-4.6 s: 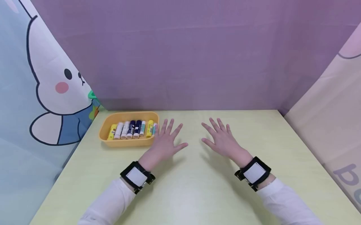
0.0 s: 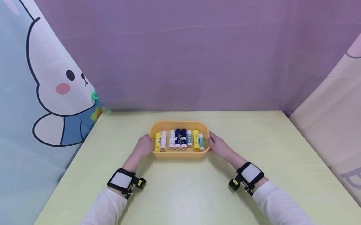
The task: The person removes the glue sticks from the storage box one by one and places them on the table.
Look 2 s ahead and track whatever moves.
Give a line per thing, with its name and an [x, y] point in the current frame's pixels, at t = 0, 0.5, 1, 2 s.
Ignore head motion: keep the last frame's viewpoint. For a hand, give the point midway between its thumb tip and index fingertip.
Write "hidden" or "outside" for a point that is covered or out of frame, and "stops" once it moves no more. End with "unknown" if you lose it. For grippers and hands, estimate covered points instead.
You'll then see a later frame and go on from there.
right hand: [206, 134] [212, 137] [212, 136] [195, 121]

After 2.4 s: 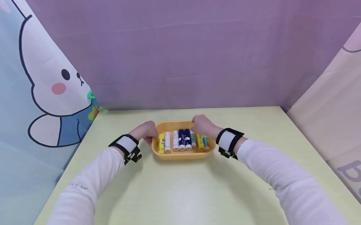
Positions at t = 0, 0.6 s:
right hand: [191, 125] [192, 133]

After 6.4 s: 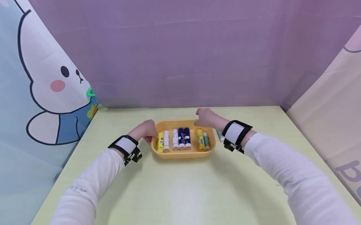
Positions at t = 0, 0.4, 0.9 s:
right hand: [194, 120] [195, 129] [196, 136]

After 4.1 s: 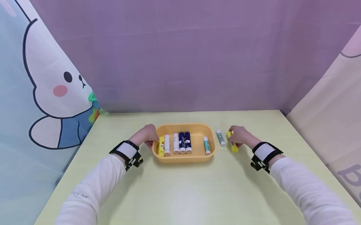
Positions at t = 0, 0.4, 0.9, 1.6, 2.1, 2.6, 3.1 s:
right hand: [228, 136] [228, 136] [228, 136] [227, 135] [226, 134] [221, 120] [203, 112]

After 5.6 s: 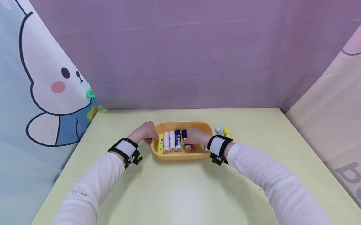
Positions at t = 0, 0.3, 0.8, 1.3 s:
navy blue glue stick: [186, 139] [187, 139] [188, 137] [194, 128]
right hand: [185, 142] [185, 141] [187, 139] [193, 130]

